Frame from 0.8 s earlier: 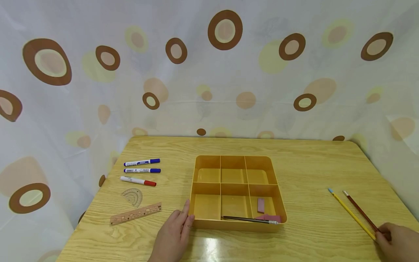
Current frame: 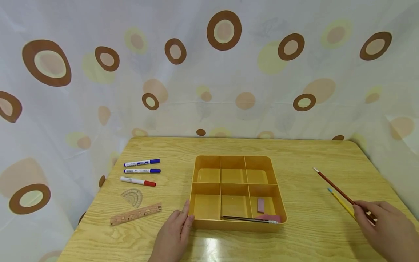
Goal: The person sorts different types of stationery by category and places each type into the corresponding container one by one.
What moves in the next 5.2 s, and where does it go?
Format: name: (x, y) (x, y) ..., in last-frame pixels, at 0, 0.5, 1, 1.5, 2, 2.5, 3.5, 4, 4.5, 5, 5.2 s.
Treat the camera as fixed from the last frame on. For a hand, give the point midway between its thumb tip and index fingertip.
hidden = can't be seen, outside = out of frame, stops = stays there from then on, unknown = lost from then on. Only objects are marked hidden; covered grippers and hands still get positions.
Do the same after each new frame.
red pencil: (344, 195) (319, 189) (289, 187) (265, 194) (254, 206) (249, 214) (245, 213) stops
right hand: (355, 204) (330, 197) (302, 196) (284, 202) (275, 208) (266, 213) (282, 208) (327, 207) (357, 216) (357, 224) (357, 225)

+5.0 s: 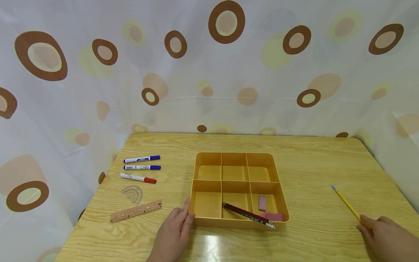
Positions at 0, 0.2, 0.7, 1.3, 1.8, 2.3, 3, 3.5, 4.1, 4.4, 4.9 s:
yellow pencil: (355, 213) (352, 213) (352, 215) (326, 202) (295, 199) (265, 197) (253, 203) (250, 206) (243, 205) stops
right hand: (360, 223) (360, 225) (360, 225) (336, 210) (309, 203) (281, 203) (263, 204) (259, 205) (272, 207) (284, 206) (286, 206)

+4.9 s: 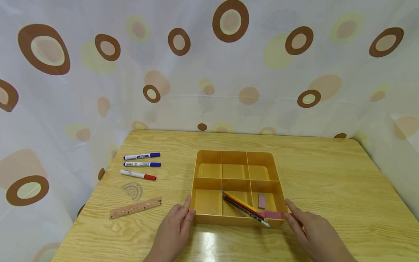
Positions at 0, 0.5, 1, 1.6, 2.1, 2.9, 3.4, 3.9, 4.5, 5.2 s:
translucent pink ruler: (136, 207) (136, 207) (139, 206) (133, 209) (135, 206) (145, 201) (163, 194) (184, 197) (192, 194) (199, 191)
left hand: (198, 201) (195, 201) (157, 207) (132, 209) (131, 214) (140, 208) (157, 201) (177, 200) (189, 193) (198, 186)

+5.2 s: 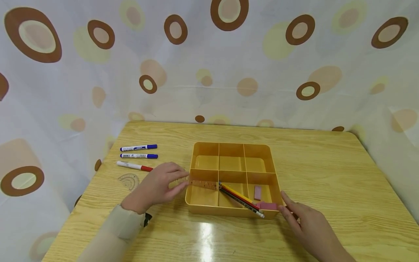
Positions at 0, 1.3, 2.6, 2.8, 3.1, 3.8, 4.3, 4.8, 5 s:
clear protractor: (130, 181) (131, 182) (132, 183) (134, 182) (134, 181) (135, 179) (140, 182) (144, 177) (149, 173)
left hand: (195, 178) (138, 180) (136, 185) (136, 185) (137, 184) (139, 181) (142, 181) (144, 177) (148, 175)

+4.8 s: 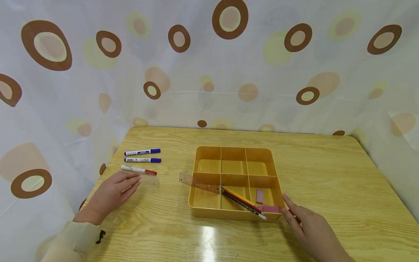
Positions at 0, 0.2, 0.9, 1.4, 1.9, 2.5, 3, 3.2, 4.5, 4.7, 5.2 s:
clear protractor: (148, 180) (153, 176) (181, 187) (198, 193) (205, 197) (212, 197) stops
red-capped white marker: (139, 170) (139, 170) (139, 170) (139, 170) (139, 170) (139, 170) (139, 170) (139, 170) (136, 171) (137, 171) (157, 160)
left hand: (148, 180) (152, 177) (179, 189) (198, 193) (204, 195) (204, 196) (191, 196) (173, 187) (137, 171) (138, 171) (154, 163)

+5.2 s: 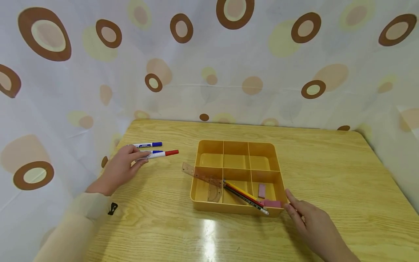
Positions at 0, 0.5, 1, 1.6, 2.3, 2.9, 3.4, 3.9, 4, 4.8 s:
red-capped white marker: (159, 154) (181, 153) (198, 157) (206, 162) stops
blue-capped white marker: (148, 152) (148, 152) (148, 152) (148, 152) (148, 152) (148, 152) (144, 151) (144, 152) (145, 154) (189, 150)
left hand: (156, 158) (177, 156) (194, 156) (204, 159) (183, 157) (150, 153) (144, 153) (143, 156) (144, 157) (173, 150)

